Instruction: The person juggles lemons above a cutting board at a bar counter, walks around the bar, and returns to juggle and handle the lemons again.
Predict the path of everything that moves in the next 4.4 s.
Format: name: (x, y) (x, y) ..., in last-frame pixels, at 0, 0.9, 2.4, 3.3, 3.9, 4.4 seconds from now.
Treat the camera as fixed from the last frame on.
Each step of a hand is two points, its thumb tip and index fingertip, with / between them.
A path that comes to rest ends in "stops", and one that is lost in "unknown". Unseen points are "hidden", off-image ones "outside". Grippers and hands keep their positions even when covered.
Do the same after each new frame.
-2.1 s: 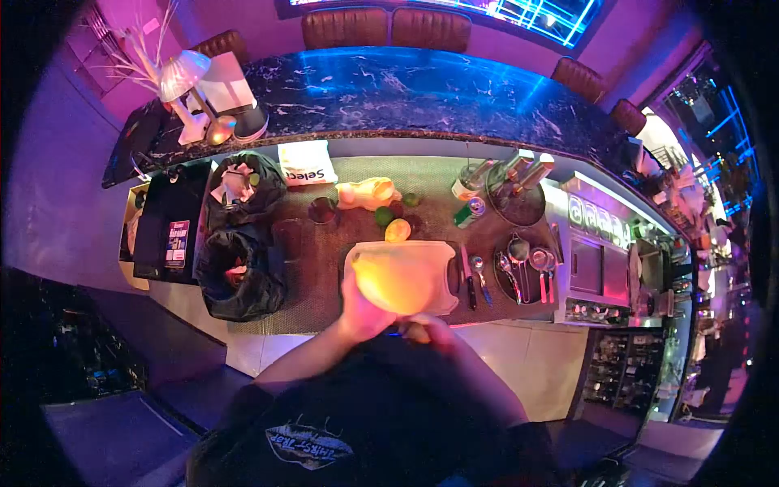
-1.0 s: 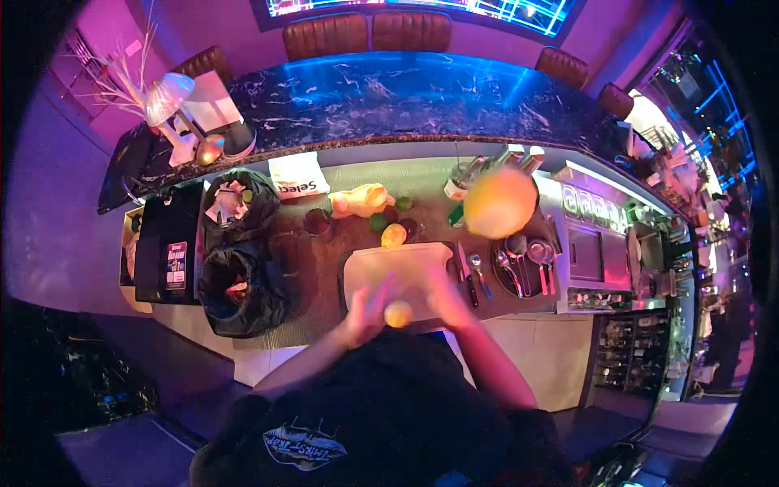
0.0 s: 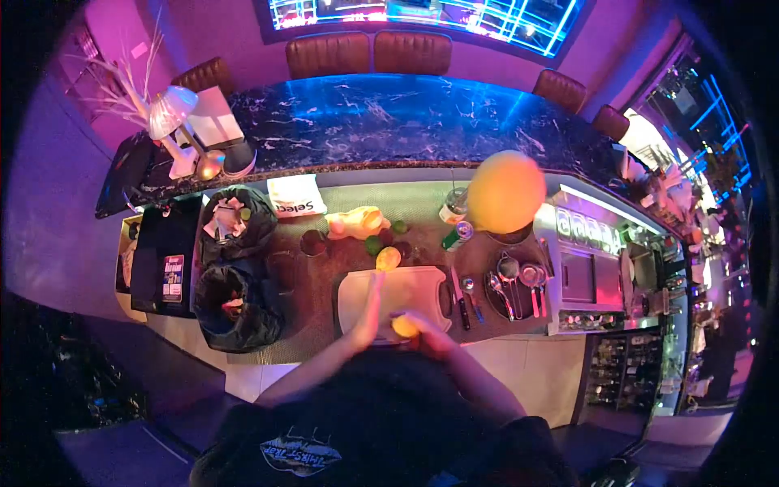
lemon with peeled white patch: (505, 191) (433, 294) (466, 226) (432, 343) (451, 277) (393, 350)
yellow lemon: (405, 325) (387, 257) (392, 326) (467, 305) (438, 339) (513, 149)
left hand: (380, 291)/(409, 292) (354, 244)/(393, 231) (365, 307)/(386, 302) (421, 286)/(452, 276) (407, 275)/(430, 267) (359, 317)/(381, 272)
right hand: (410, 317)/(400, 312) (441, 270)/(424, 267) (459, 283)/(443, 259) (435, 320)/(419, 316) (449, 322)/(434, 321) (387, 350)/(380, 340)

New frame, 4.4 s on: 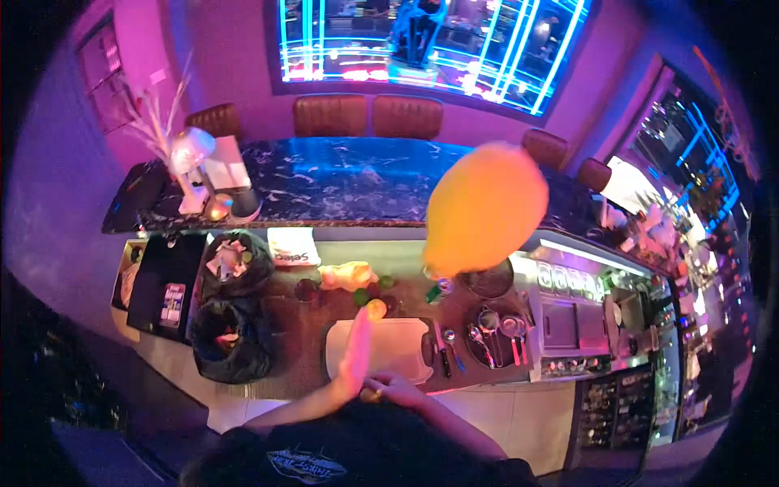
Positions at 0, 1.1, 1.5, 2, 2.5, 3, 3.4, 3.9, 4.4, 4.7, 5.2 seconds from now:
lemon with peeled white patch: (375, 388) (363, 327) (390, 354) (426, 221) (344, 362) (379, 382) (435, 291) (398, 333) (393, 381) (420, 372) (491, 251)
yellow lemon: (487, 209) (404, 349) (399, 203) (361, 354) (393, 345) (375, 226) (340, 351) (410, 376) (463, 236) (395, 327) (406, 383)
left hand: (345, 348)/(365, 314) (322, 310)/(361, 301) (337, 319)/(350, 302) (334, 343)/(357, 332) (341, 361)/(363, 344) (336, 285)/(361, 274) (332, 336)/(350, 339) (392, 318)/(401, 322) (371, 327)/(390, 318) (381, 320)/(402, 320) (374, 335)/(401, 322)
right hand: (370, 387)/(363, 379) (408, 331)/(392, 330) (398, 343)/(384, 343) (406, 314)/(392, 295) (401, 328)/(382, 331) (373, 371)/(360, 366) (441, 306)/(422, 288) (413, 362)/(399, 369) (390, 376)/(382, 373) (422, 361)/(418, 362) (415, 351)/(390, 353)

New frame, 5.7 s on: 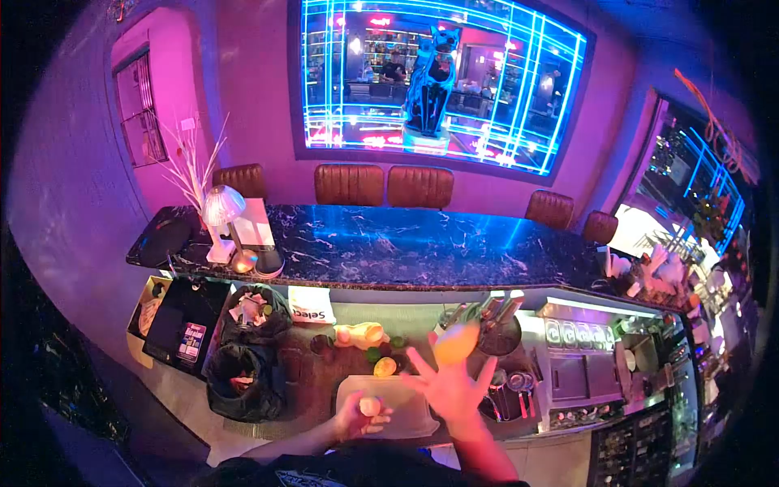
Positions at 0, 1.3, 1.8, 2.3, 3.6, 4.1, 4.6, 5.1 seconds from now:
lemon with peeled white patch: (370, 407) (344, 424) (343, 417) (354, 405) (353, 412) (422, 322) (400, 362) (334, 361)
yellow lemon: (456, 342) (410, 405) (418, 405) stops
black-handled knife: (448, 403) (448, 403) (445, 404) (437, 414) (410, 399) (404, 381) (402, 383) (389, 371)
left hand: (364, 390)/(386, 402) (354, 430)/(346, 418) (339, 404)/(348, 417) (362, 409)/(360, 404) (356, 409)/(361, 410) (308, 363)/(324, 353) (328, 377)/(337, 375) (345, 368)/(337, 352)
right hand: (480, 356)/(446, 340) (418, 407)/(424, 402) (447, 418)/(456, 409) (435, 423)/(431, 427) (406, 415)/(405, 419) (401, 397)/(400, 393) (396, 382)/(396, 377) (405, 387)/(411, 380)

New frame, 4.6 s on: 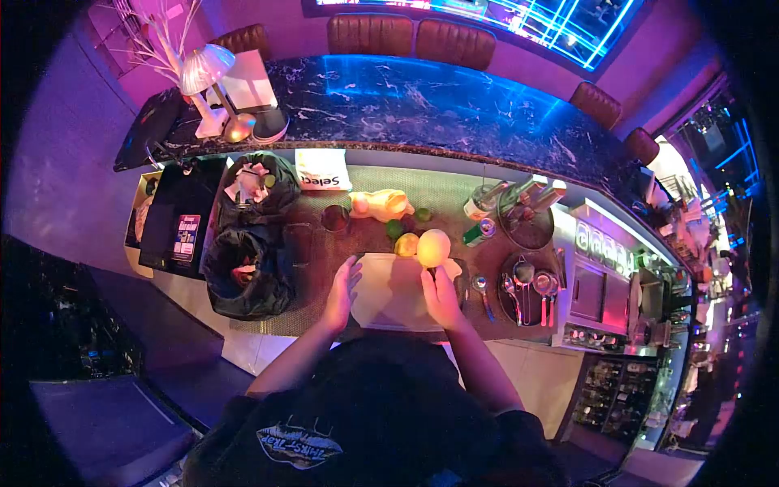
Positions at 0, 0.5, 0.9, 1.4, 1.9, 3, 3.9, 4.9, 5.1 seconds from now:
lemon with peeled white patch: (432, 248) (350, 247) (359, 294) (387, 280) (389, 267) (420, 316) (452, 320) (560, 250) (462, 301)
yellow lemon: (441, 296) (441, 296) (441, 296) (441, 296) (437, 294) (592, 343) hidden (430, 322) (424, 337)
black-handled knife: (432, 275) (418, 260) (501, 288) (494, 285) stops
left hand: (342, 266)/(353, 259) (365, 256)/(356, 235) (359, 277)/(366, 284) (397, 290)/(390, 272) (407, 285)/(388, 256) (406, 296)/(412, 281) (432, 298)/(456, 284) (413, 293)/(414, 276) (424, 277)/(448, 272)
right hand: (425, 275)/(425, 267) (435, 282)/(443, 273) (502, 304)/(510, 296) (495, 303)/(501, 291) (432, 302)/(437, 283) (443, 311)/(434, 282) (452, 310)/(439, 306) (455, 293)/(436, 287) (423, 324)/(412, 320)

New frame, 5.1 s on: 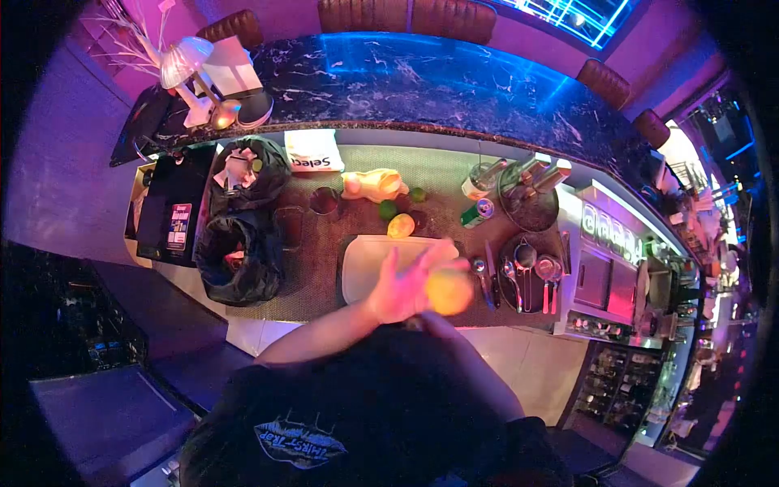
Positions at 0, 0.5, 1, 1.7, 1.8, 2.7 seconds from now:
lemon with peeled white patch: (448, 290) (424, 287) (495, 226) (399, 306) (416, 315) (434, 312)
yellow lemon: (415, 324) (529, 183) (385, 294) (516, 191) (499, 164) (402, 227)
left hand: (405, 264)/(434, 258) (394, 281)/(409, 261) (370, 265)/(396, 266) (364, 281)/(399, 272) (375, 273)/(407, 254) (406, 247)/(391, 220)
right hand: (414, 311)/(403, 306) (428, 293)/(424, 276) (490, 268)/(465, 221) (471, 284)/(441, 253) (431, 301)/(409, 287) (439, 295)/(432, 297)

